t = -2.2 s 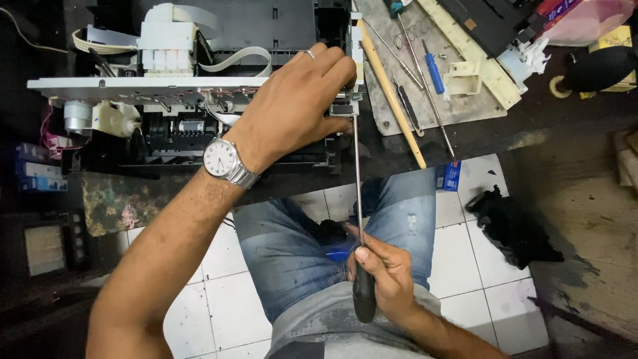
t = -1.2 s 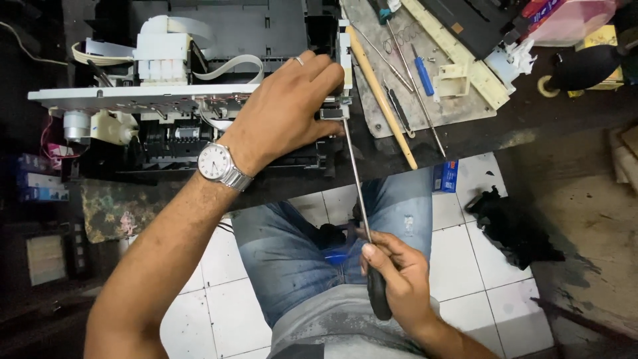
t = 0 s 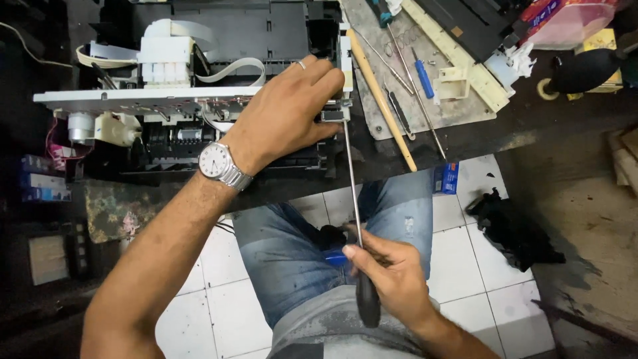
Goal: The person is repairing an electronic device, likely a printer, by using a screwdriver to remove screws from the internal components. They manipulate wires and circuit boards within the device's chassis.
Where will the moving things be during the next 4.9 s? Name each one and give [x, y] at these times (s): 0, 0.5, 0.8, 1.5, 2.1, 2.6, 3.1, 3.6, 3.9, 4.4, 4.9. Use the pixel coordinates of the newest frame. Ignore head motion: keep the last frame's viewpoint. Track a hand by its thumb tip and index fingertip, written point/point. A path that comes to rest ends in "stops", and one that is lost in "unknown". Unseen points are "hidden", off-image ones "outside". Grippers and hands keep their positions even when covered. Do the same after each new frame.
long black-handled screwdriver: [358, 224] [362, 218] [363, 219] [371, 219] [359, 224] [349, 224] [348, 224] [348, 224] [350, 225] [347, 225] [351, 229]
left hand: [338, 132]/[327, 100] [338, 132]/[325, 99] [339, 131]/[326, 98] [339, 128]/[337, 90] [333, 133]/[335, 95] [331, 132]/[335, 96] [329, 130]/[335, 106] [331, 124]/[326, 113] stops
right hand: [350, 252]/[346, 227] [352, 250]/[360, 248] [355, 257]/[362, 248] [362, 256]/[379, 247] [355, 225]/[353, 232] [346, 213]/[342, 224] [347, 216]/[341, 226] [348, 209]/[345, 223] [344, 209]/[338, 219] [336, 214]/[350, 225] [341, 222]/[354, 233]

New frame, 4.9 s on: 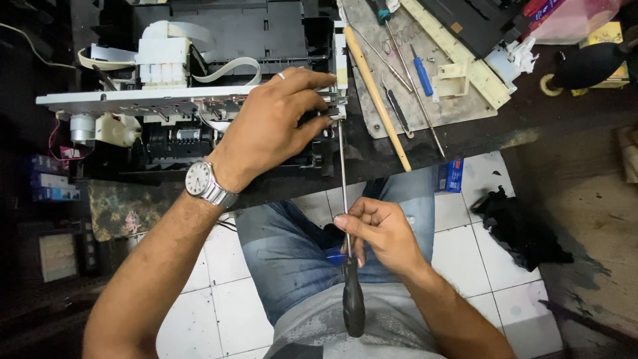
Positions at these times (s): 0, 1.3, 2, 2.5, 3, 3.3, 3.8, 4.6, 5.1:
long black-handled screwdriver: [347, 227] [444, 149] [447, 153] [449, 163] [450, 163] [462, 176] [428, 199] [269, 245] [246, 228]
small metal bracket with dark pad: [334, 114] [333, 115] [372, 102] hidden hidden hidden [377, 71] stops
left hand: [329, 121]/[321, 111] [332, 122]/[322, 112] [368, 113]/[359, 98] [386, 49]/[383, 55] [411, 60]/[405, 74] [411, 52]/[409, 64] unknown
right hand: [337, 220]/[350, 231] [441, 142]/[451, 163] [442, 148]/[452, 165] [445, 158]/[449, 176] [443, 155]/[449, 174] [455, 162]/[463, 187] [430, 203]/[423, 206] [272, 242]/[273, 250] [250, 270]/[244, 266]

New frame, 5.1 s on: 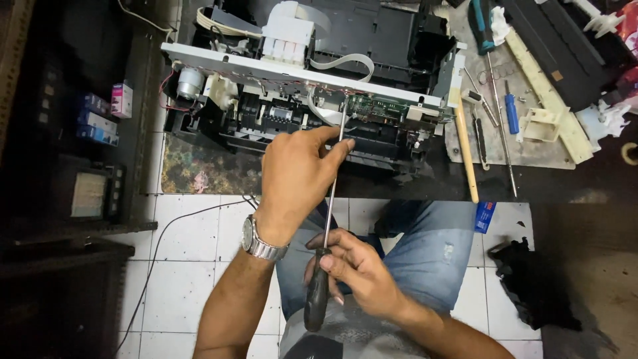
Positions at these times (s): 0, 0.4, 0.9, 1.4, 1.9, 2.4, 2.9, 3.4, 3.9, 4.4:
long black-handled screwdriver: [329, 215] [329, 212] [328, 214] [324, 210] [325, 212] [319, 212] [311, 214] stops
left hand: [350, 140]/[340, 130] [354, 137]/[340, 143] [355, 133]/[336, 146] [327, 90]/[345, 74] [343, 100]/[347, 74] [343, 98]/[347, 74] [344, 103]/[346, 75] [347, 105]/[346, 75] [345, 102]/[348, 73] [343, 101]/[346, 72]
right hand: [324, 257]/[313, 250] [323, 253]/[314, 248] [326, 251]/[306, 242] [320, 247]/[301, 239] [323, 248]/[301, 242] [312, 247]/[297, 242] [296, 241]/[293, 242] [310, 255]/[282, 244] [290, 249]/[284, 251] [298, 254]/[283, 247]

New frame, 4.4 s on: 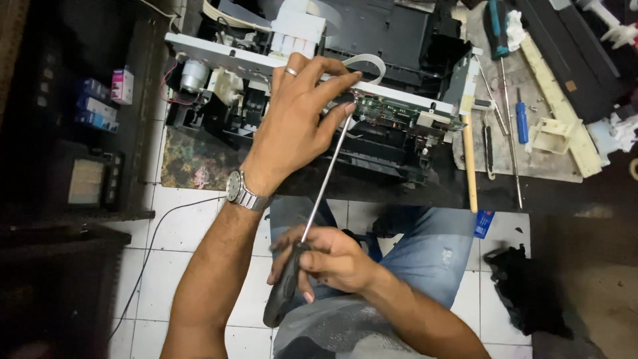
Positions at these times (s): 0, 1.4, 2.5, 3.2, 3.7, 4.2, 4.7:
long black-handled screwdriver: [312, 216] [323, 221] [329, 222] [337, 227] [338, 228] [337, 227] [343, 229]
left hand: [353, 105]/[358, 75] [349, 134]/[329, 152] [353, 136]/[340, 152] [349, 133]/[340, 156] [356, 131]/[342, 157] [241, 82]/[260, 111] [341, 135]/[334, 134]
right hand: [300, 259]/[284, 250] [321, 269]/[307, 249] [329, 231]/[310, 231] [342, 213]/[331, 218] [344, 209]/[325, 215] [338, 204]/[328, 211] [344, 201]/[336, 213]

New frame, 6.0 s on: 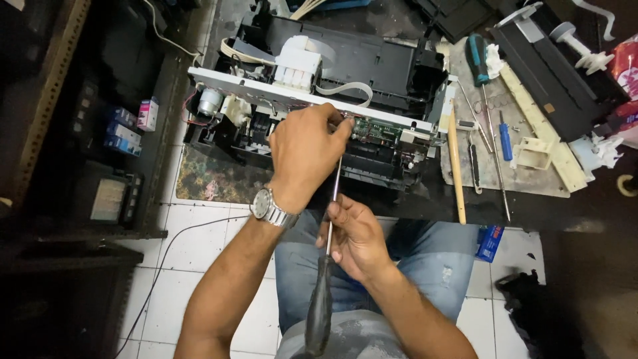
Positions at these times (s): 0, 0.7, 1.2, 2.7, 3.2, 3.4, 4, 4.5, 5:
long black-handled screwdriver: [330, 235] [321, 239] [335, 255] [490, 260] [486, 246] [485, 245] [469, 237] [454, 160] [442, 173]
left hand: [348, 121]/[338, 126] [348, 122]/[339, 124] [347, 120]/[340, 129] [351, 128]/[339, 132] [354, 128]/[338, 137] [352, 133]/[338, 129] [346, 125]/[341, 128] [349, 129]/[342, 134] [317, 185]/[321, 193]
right hand: [332, 205]/[329, 213] [319, 208]/[326, 218] [321, 241]/[336, 249] [480, 257]/[484, 266] [479, 240]/[482, 253] [478, 239]/[481, 254] [462, 225]/[462, 240] [441, 153]/[451, 150] [441, 156]/[451, 144]

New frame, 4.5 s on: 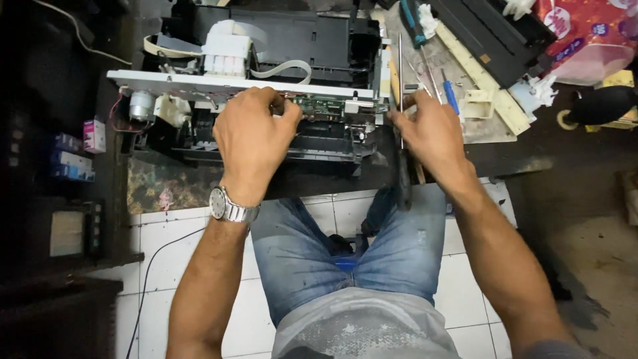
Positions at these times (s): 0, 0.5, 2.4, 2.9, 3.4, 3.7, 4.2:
long black-handled screwdriver: [402, 125] [395, 140] [389, 134] stops
left hand: [288, 109]/[283, 116] [263, 171]/[270, 179] unknown
right hand: [389, 120]/[399, 115] [391, 123]/[399, 110] [464, 72]/[462, 69] [500, 61]/[507, 60] [461, 192]/[459, 207] [440, 182]/[439, 204] [398, 191]/[402, 190]

